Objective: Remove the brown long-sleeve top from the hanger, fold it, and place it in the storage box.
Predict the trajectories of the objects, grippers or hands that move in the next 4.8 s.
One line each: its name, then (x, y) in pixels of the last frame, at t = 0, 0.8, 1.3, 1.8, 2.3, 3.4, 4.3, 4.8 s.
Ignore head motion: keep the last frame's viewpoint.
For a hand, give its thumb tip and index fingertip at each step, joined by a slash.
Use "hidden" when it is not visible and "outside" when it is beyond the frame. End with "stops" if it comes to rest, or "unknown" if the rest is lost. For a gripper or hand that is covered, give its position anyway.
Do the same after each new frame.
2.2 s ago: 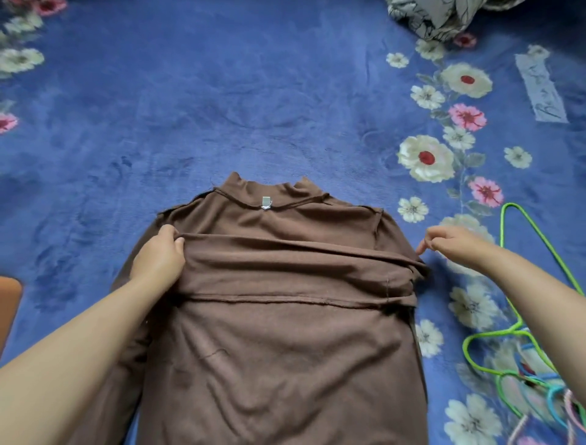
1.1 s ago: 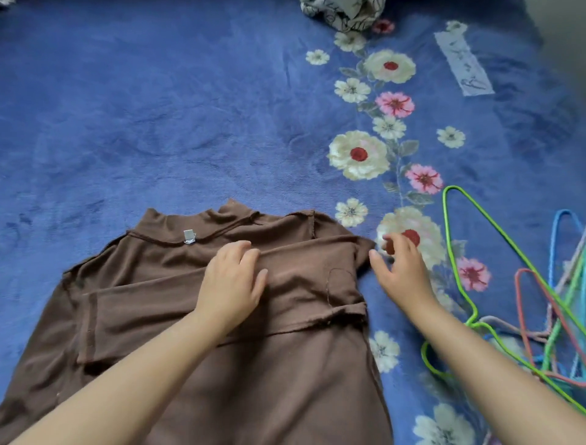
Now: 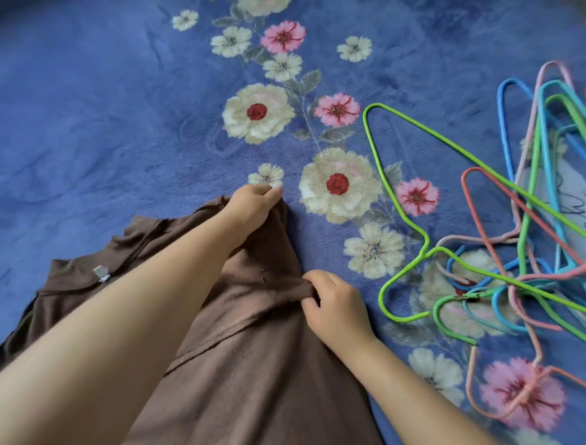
brown long-sleeve top: (215, 353) (191, 376) (202, 384) (194, 367) (188, 354) (175, 392) outside outside
left hand: (281, 184)/(280, 202) (206, 237)/(202, 226) (201, 304)/(182, 282) (79, 289)/(66, 295) (59, 276)/(60, 280) (5, 373)/outside outside outside
right hand: (308, 292)/(304, 282) (289, 235)/(305, 238) (283, 198)/(300, 190) (164, 221)/(189, 208) (146, 195)/(174, 196) (108, 366)/(120, 334) outside outside

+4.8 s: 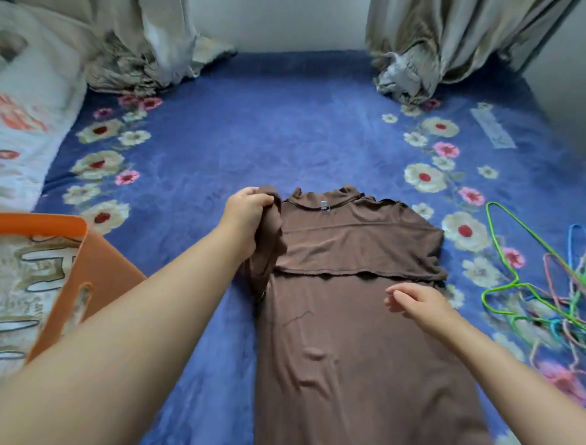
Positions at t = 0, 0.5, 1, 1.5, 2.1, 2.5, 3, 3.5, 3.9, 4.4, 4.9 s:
brown long-sleeve top: (357, 317) (360, 299) (355, 293) (353, 286) (345, 280) (344, 282) (345, 280) stops
left hand: (271, 200)/(275, 196) (310, 245)/(308, 235) (282, 235)/(280, 242) (261, 228)/(261, 228) (307, 238)/(300, 237) (322, 264)/(324, 260) (326, 252)/(328, 253) (327, 275)/(319, 280) (295, 244)/(288, 243) (293, 223)/(286, 228) (331, 256)/(326, 251)
right hand: (395, 294)/(384, 296) (428, 274)/(429, 269) (430, 231)/(433, 235) (428, 252)/(426, 235) (420, 212)/(414, 211) (415, 233)/(425, 247) (414, 247)/(418, 244) (436, 275)/(427, 255) (420, 238)/(433, 244) (434, 220)/(435, 229) (426, 257)/(432, 254)

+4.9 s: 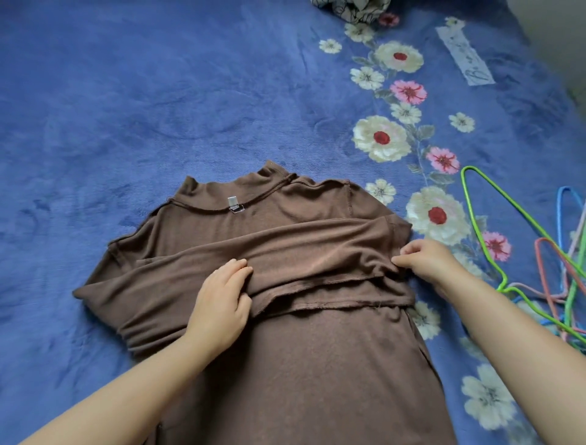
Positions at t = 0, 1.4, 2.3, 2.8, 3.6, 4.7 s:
brown long-sleeve top: (279, 317) (277, 313) (276, 316) (278, 319) (283, 324) (282, 417)
left hand: (248, 291)/(247, 272) (252, 226)/(243, 235) (293, 298)/(291, 297) (232, 272)/(224, 256) (151, 265)/(132, 249) (122, 437)/(119, 405)
right hand: (388, 261)/(396, 260) (399, 214)/(395, 212) (392, 258)/(396, 247) (371, 252)/(372, 232) (219, 301)/(230, 266) outside/(364, 417)

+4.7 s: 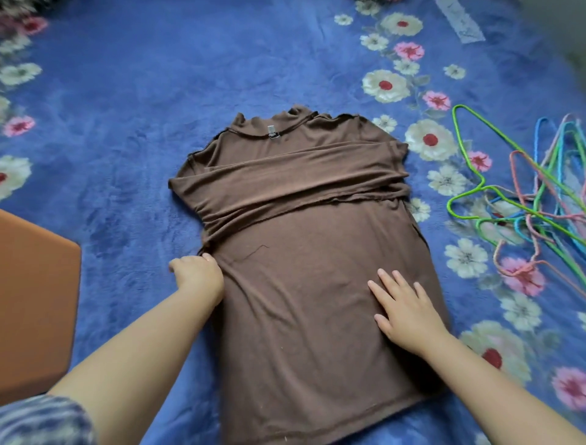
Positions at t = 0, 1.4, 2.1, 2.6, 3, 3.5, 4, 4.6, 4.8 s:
brown long-sleeve top: (311, 266) (306, 229) (303, 202) (286, 164) (284, 168) (290, 180) (292, 183) (285, 174) (284, 166)
left hand: (206, 270)/(200, 258) (187, 281)/(198, 276) (162, 199)/(171, 199) (148, 124)/(156, 123) (162, 121)/(164, 118) (244, 144)/(229, 146) (219, 106)/(220, 115) (259, 124)/(261, 111) (312, 162)/(310, 146)
right hand: (373, 307)/(370, 271) (419, 280)/(455, 268) (464, 178)/(461, 183) (405, 74)/(408, 68) (365, 68)/(357, 67) (373, 129)/(378, 142) (346, 103)/(349, 101) (370, 113)/(379, 101) (387, 155)/(387, 160)

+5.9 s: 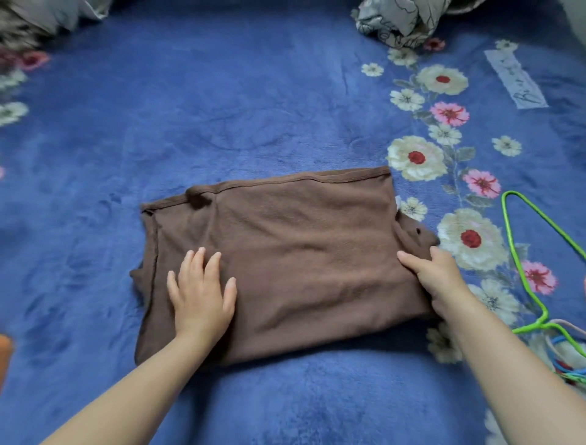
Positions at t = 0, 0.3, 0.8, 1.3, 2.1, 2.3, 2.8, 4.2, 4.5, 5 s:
brown long-sleeve top: (279, 266) (225, 277) (125, 289) (161, 282) (162, 351) (149, 355) outside hidden hidden outside
left hand: (229, 281)/(214, 264) (162, 287)/(146, 270) (77, 298)/(81, 307) (152, 300)/(151, 282) (153, 339)/(171, 332) (154, 343)/(174, 330) outside/(22, 324) unknown
right hand: (394, 252)/(401, 248) (311, 222)/(319, 225) (140, 319)/(148, 296) (255, 277)/(274, 269) (261, 322)/(262, 318) (243, 318)/(251, 307) (206, 380)/(215, 268) unknown

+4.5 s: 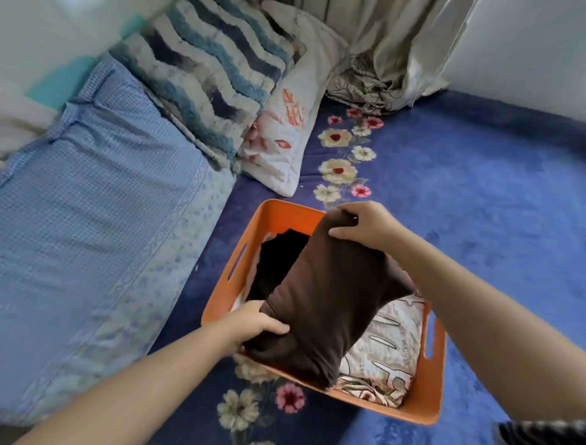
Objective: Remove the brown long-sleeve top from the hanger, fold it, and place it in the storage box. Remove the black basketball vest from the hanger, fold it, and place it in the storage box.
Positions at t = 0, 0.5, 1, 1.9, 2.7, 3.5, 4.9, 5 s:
brown long-sleeve top: (325, 298) (284, 286) (275, 280) (273, 278) (286, 268) hidden hidden hidden
left hand: (292, 334)/(294, 319) (255, 315)/(243, 308) (225, 319)/(229, 308) (285, 337)/(300, 300) (355, 282)/(366, 260) unknown
right hand: (329, 226)/(332, 210) (273, 232)/(271, 211) (286, 262)/(300, 255) (315, 287)/(305, 258) (422, 308)/(411, 280) unknown

